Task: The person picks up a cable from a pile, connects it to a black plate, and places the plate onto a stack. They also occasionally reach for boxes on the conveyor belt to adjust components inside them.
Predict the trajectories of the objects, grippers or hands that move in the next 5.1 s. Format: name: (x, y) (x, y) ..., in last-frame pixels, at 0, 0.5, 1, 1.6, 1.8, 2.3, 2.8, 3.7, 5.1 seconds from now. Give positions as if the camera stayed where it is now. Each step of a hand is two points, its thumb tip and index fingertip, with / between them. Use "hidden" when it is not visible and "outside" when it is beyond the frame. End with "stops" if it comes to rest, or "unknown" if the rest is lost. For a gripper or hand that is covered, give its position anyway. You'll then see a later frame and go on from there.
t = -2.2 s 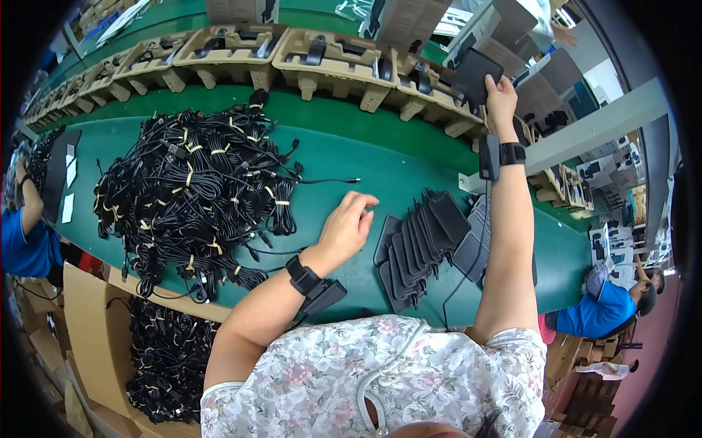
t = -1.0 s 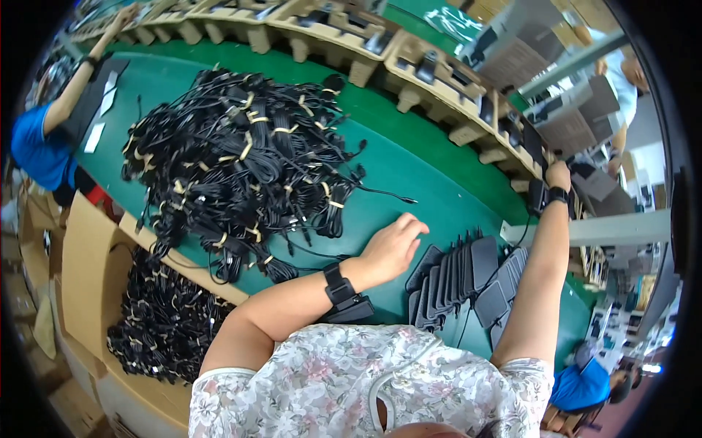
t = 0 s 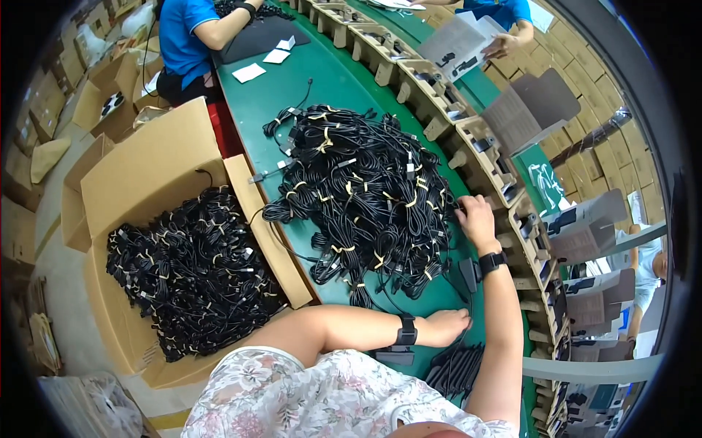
bundled black cable: (454, 206) (499, 271) (523, 327) (541, 350) (539, 359) (501, 324) (566, 291) hidden hidden
left hand: (458, 328)/(464, 326) (469, 330)/(486, 328) (485, 311)/(494, 302) (473, 338)/(462, 347) (477, 334)/(469, 342) (469, 320)/(471, 315) (457, 317)/(461, 309) (460, 327)/(466, 321) (455, 345)/(462, 337)
right hand: (460, 211)/(460, 202) (498, 268)/(500, 271) (533, 328)/(527, 327) (553, 345)/(549, 331) (545, 364)/(540, 363) (497, 339)/(503, 331) (572, 289)/(570, 296) (565, 308)/(564, 308) (482, 381)/(506, 368)

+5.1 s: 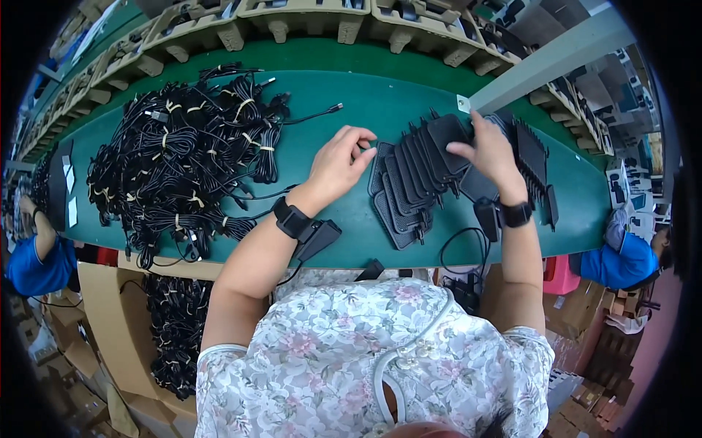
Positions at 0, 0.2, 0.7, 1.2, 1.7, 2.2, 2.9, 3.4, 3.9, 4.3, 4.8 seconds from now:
black rectangular plate: (449, 142) (446, 136) (389, 101) (471, 13) (466, 25) (456, 18) (456, 18) (456, 18) hidden hidden hidden
bundled black cable: (267, 151) (267, 151) (267, 151) (267, 151) (267, 151) (268, 161) (378, 96) (354, 116) (450, 25) (460, 27) hidden
left hand: (373, 155)/(371, 142) (375, 155)/(372, 139) (371, 134)/(374, 116) (358, 147)/(351, 115) (363, 151)/(358, 118) (378, 146)/(380, 129) (335, 100)/(314, 77) (354, 116)/(379, 123) (363, 126)/(368, 126) (361, 132)/(365, 125) (360, 133)/(362, 125)
right hand: (454, 153)/(463, 118) (452, 137)/(460, 111) (402, 96)/(401, 81) outside (468, 15)/(470, 9) (286, 155)/(268, 157) (389, 85)/(382, 77) (372, 106)/(372, 94) (453, 32)/(455, 25) (458, 7)/(468, 13) (442, 14)/(451, 15)

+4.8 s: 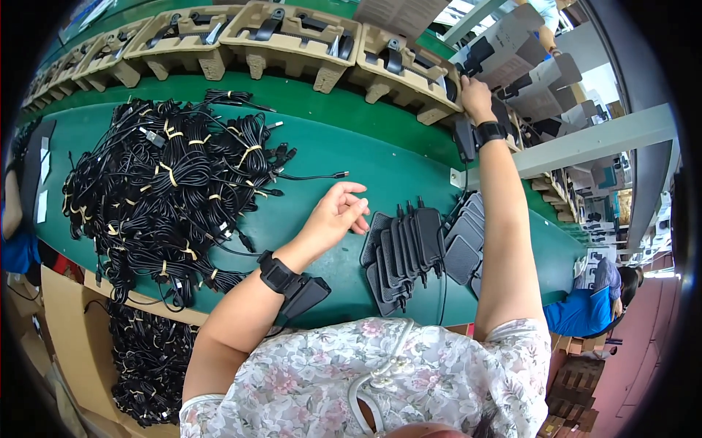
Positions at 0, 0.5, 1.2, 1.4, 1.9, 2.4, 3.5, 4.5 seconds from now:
black rectangular plate: (429, 233) (429, 233) (426, 231) (414, 230) (437, 150) (477, 80) (467, 95) (467, 95)
bundled black cable: hidden hidden hidden hidden hidden (250, 149) (258, 142) (386, 173)
left hand: (364, 202)/(365, 192) (364, 209)/(367, 197) (365, 209)/(369, 198) (380, 214)/(379, 201) (371, 203)/(369, 193) (354, 196)/(349, 182) (359, 196)/(356, 181) (357, 171)/(380, 172)
right hand: (458, 83)/(465, 84) (475, 89)/(473, 84) (416, 246)/(435, 210) (403, 242)/(428, 193) (446, 150)/(450, 150) (484, 74)/(488, 76) (265, 144)/(278, 145) (388, 188)/(388, 179)

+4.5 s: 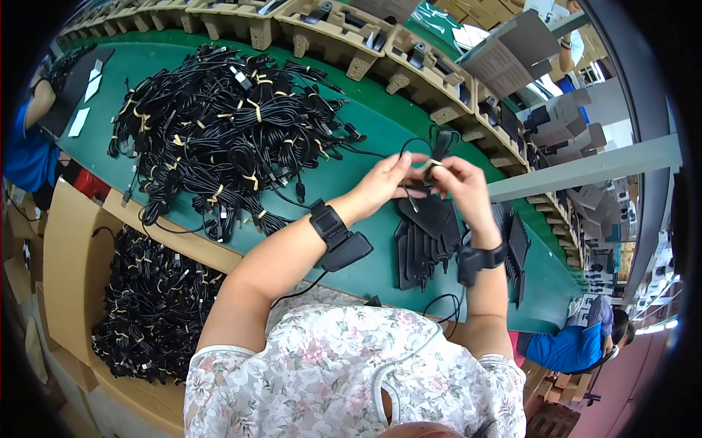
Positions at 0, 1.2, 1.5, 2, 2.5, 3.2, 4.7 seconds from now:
black rectangular plate: (430, 214) (430, 214) (430, 214) (430, 214) (430, 210) (424, 177) (515, 118)
bundled black cable: (435, 160) (502, 110) (497, 119) hidden hidden hidden hidden
left hand: (411, 155)/(427, 161) (410, 171)/(412, 175) (408, 176)/(411, 179) (410, 179)/(409, 180) (412, 211)/(415, 180) (406, 188)/(394, 180) (407, 193)/(412, 181)
right hand: (433, 175)/(432, 170) (507, 105)/(514, 102) (503, 111)/(507, 109) (494, 102)/(494, 106) (499, 111)/(498, 109) (441, 184)/(435, 175) (316, 70)/(305, 58)

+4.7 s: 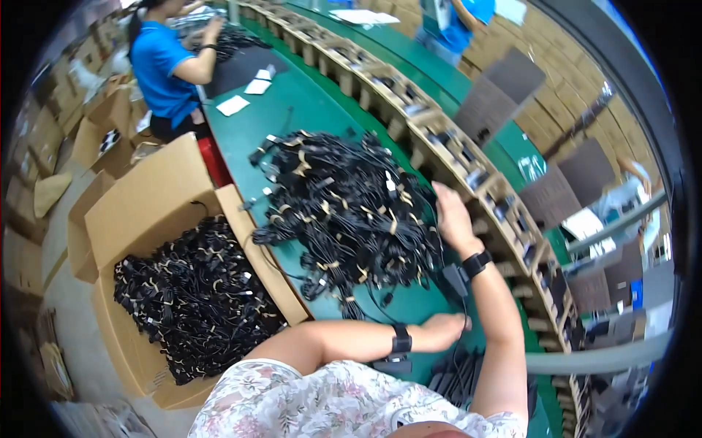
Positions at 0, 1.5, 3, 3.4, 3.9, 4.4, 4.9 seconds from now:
bundled black cable: (432, 201) (466, 321) hidden hidden hidden hidden hidden
black rectangular plate: (487, 362) (487, 362) (487, 362) (487, 362) (487, 362) (483, 359) (515, 325)
left hand: (457, 335)/(466, 327) (463, 309)/(470, 319) (457, 321)/(460, 295) (455, 319)/(459, 297) (454, 315)/(460, 296) (455, 316)/(460, 301) (452, 317)/(460, 304)
right hand: (438, 203)/(434, 188) (484, 316)/(502, 299) (553, 263)/(555, 265) (553, 274)/(555, 275) (554, 276)/(557, 271) (469, 362)/(490, 348) (525, 322)/(533, 322)

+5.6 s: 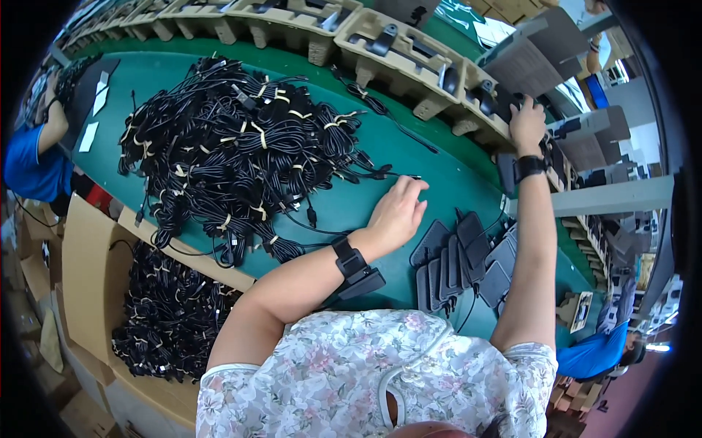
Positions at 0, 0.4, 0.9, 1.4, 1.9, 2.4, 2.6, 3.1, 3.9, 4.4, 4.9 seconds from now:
black rectangular plate: (506, 105) (517, 119) (517, 119) (517, 119) (517, 119) (517, 119) (517, 119) hidden hidden hidden hidden
bundled black cable: (365, 97) (395, 98) (481, 160) (486, 253) (458, 238) (450, 233) (441, 229) (422, 213) (419, 213) (406, 206) (394, 203)
black rectangular plate: hidden hidden (524, 326) (524, 326) (524, 326) (508, 321) (517, 330) (538, 333) (552, 314) (597, 338) (589, 320)
left hand: (421, 205)/(424, 188) (412, 191)/(413, 182) (423, 183)/(421, 161) (425, 207)/(433, 208) (412, 189)/(418, 196) (410, 190)/(412, 195) (405, 191)/(408, 195) (396, 184)/(395, 187) (394, 185)/(393, 186) (385, 180)/(384, 181) (379, 183)/(377, 184)
right hand: (519, 105)/(527, 100) (376, 111)/(393, 111) (429, 134)/(420, 136) (443, 227)/(449, 214) (476, 269)/(499, 250) (493, 327)/(515, 310) (512, 328)/(523, 318) (537, 342)/(541, 337) (543, 317)/(557, 302) (604, 340)/(603, 340) (599, 317)/(600, 320)

